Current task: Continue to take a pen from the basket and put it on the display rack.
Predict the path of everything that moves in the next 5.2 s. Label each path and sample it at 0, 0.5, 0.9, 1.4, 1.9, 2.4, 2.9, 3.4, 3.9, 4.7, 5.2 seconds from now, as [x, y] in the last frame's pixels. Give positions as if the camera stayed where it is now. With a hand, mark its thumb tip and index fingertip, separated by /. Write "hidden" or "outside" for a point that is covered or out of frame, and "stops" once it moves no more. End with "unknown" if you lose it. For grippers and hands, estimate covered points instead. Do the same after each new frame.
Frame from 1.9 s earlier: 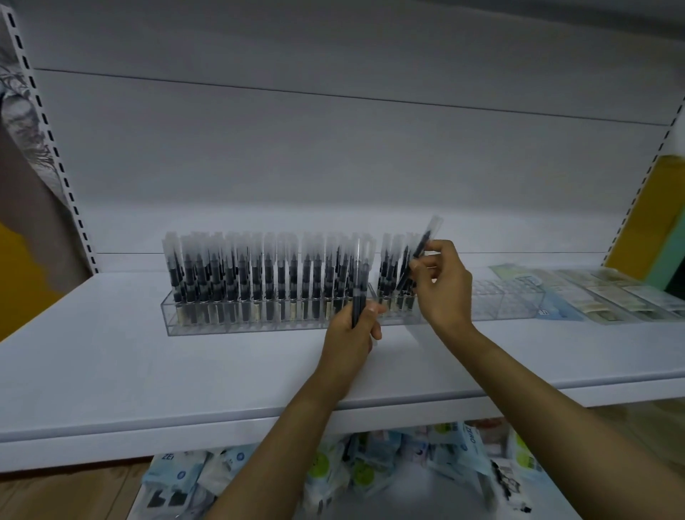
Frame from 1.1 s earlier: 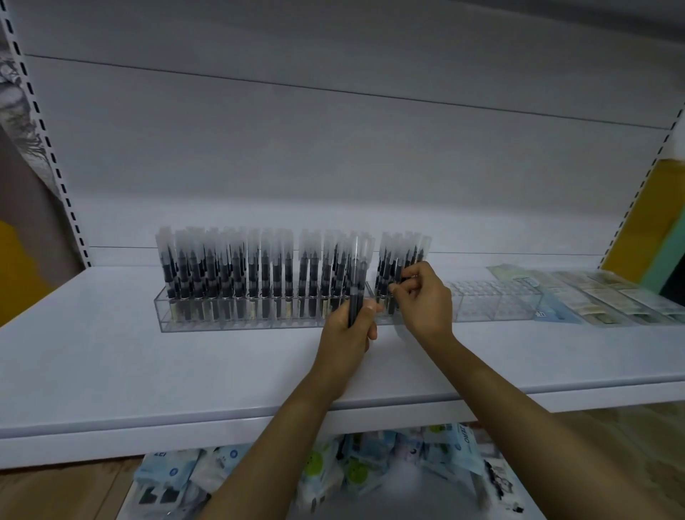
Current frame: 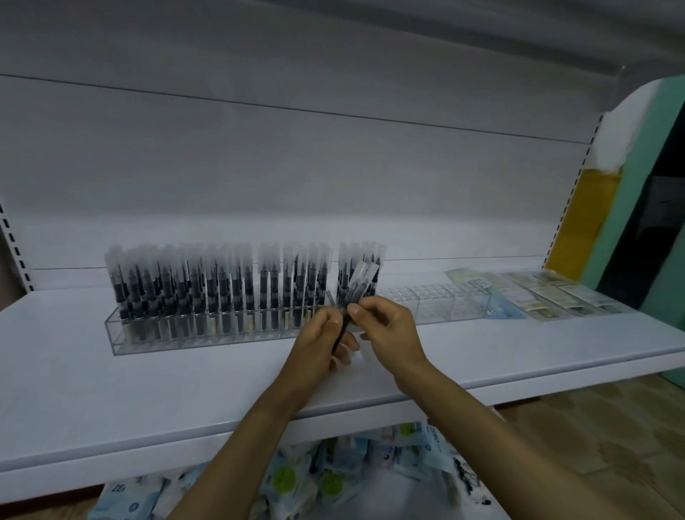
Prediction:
black pen with clear cap: hidden hidden [386, 270] [375, 261] [372, 280] [367, 282] hidden hidden hidden hidden hidden
black pen with clear cap: hidden hidden [338, 314] [342, 312] [343, 312] [345, 312] [386, 291] [385, 274] [375, 282] hidden hidden
left hand: [339, 312]/[353, 326] [354, 331]/[354, 325] [345, 324]/[345, 320] [347, 324]/[347, 321] [348, 325]/[347, 323] [350, 326]/[349, 322] [366, 334]/[359, 321] [374, 349]/[350, 301] [373, 348]/[344, 294] outside/[358, 503] outside
right hand: [351, 307]/[350, 316] [357, 307]/[349, 310] [383, 271]/[389, 260] [371, 261]/[377, 255] [372, 280]/[375, 272] [374, 294]/[373, 282] [384, 292]/[379, 293] [385, 275]/[387, 272] [376, 285]/[380, 281] [385, 509]/[389, 502] outside

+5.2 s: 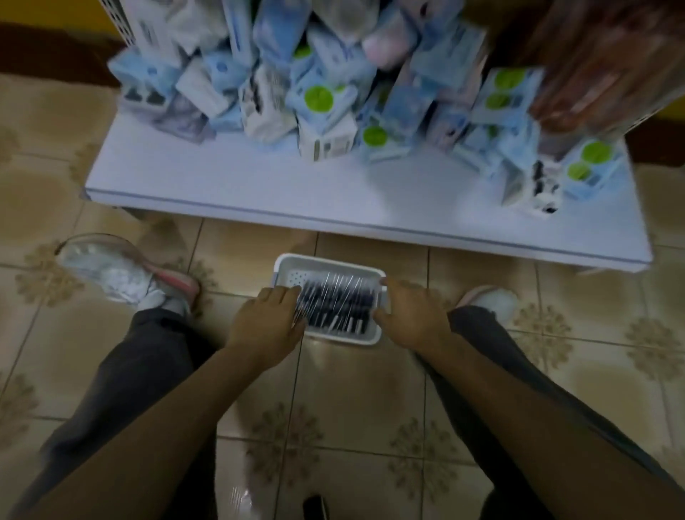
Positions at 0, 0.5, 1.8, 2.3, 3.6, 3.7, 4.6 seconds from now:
bunch of black pens: hidden hidden [382, 263] outside hidden hidden hidden
left hand: [306, 312]/[298, 279] [330, 306]/[312, 310] [390, 302]/[383, 305] unknown
right hand: [371, 305]/[381, 279] [345, 318]/[358, 312] [358, 242]/[343, 262] unknown

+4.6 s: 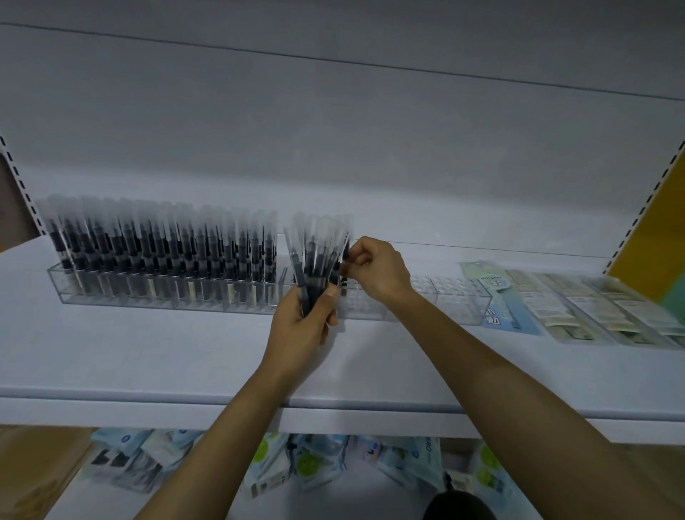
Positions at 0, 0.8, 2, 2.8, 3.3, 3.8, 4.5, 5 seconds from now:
bunch of black pens: [315, 272] [312, 273] [319, 270] [322, 277] [321, 275] [319, 273] [325, 280] [327, 282]
black pen with clear cap: hidden hidden [385, 223] [364, 249] [358, 259] stops
black pen with clear cap: hidden hidden hidden hidden hidden hidden [415, 234] [371, 256]
left hand: [332, 284]/[333, 305] [328, 283]/[329, 300] [324, 282]/[344, 296] [328, 285]/[346, 298] [327, 284]/[343, 297] [328, 284]/[346, 301] stops
right hand: [334, 266]/[346, 261] [341, 266]/[350, 261] [382, 230]/[382, 222] [356, 260]/[367, 252] [351, 272]/[359, 261] [369, 250]/[374, 246] [402, 242]/[412, 230] [362, 270]/[371, 261]

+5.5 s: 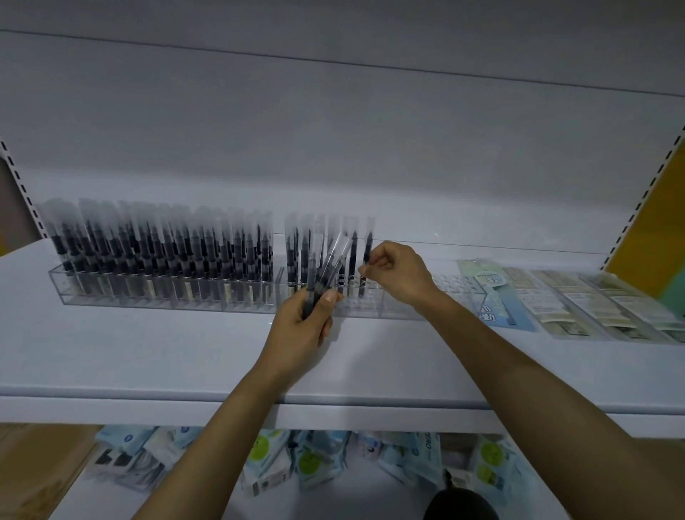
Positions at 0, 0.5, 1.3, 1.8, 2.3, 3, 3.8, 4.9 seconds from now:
black pen with clear cap: hidden hidden [412, 231] [377, 255] [380, 257] [375, 259] hidden hidden
black pen with clear cap: hidden hidden hidden hidden hidden [386, 224] [352, 257] hidden
black pen with clear cap: hidden hidden hidden hidden hidden hidden [323, 292] [374, 243]
left hand: [329, 289]/[341, 301] [321, 283]/[325, 308] [323, 285]/[338, 301] [325, 285]/[338, 303] [322, 283]/[336, 302] [314, 281]/[321, 269] [331, 295]/[323, 281] [320, 303]/[310, 284]
right hand: [357, 268]/[367, 265] [334, 289]/[334, 293] [410, 240]/[410, 233] [377, 266]/[377, 259] [375, 268]/[379, 262] [389, 219]/[388, 207] [345, 256]/[350, 247] [373, 247]/[375, 241]

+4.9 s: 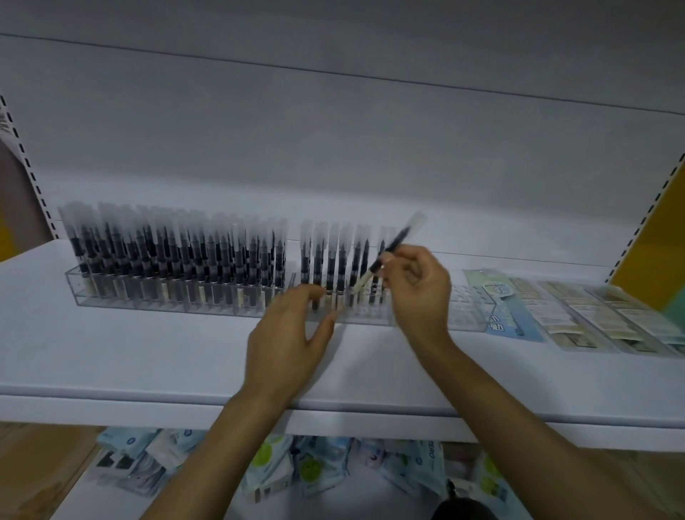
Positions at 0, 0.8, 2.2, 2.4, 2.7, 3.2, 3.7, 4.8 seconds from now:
black pen with clear cap: [387, 253] [377, 270] hidden hidden hidden hidden hidden hidden
left hand: [333, 311]/[323, 291] [319, 331]/[303, 283] outside outside outside outside outside outside
right hand: [386, 257]/[388, 251] [364, 272]/[371, 264] outside outside outside outside outside outside

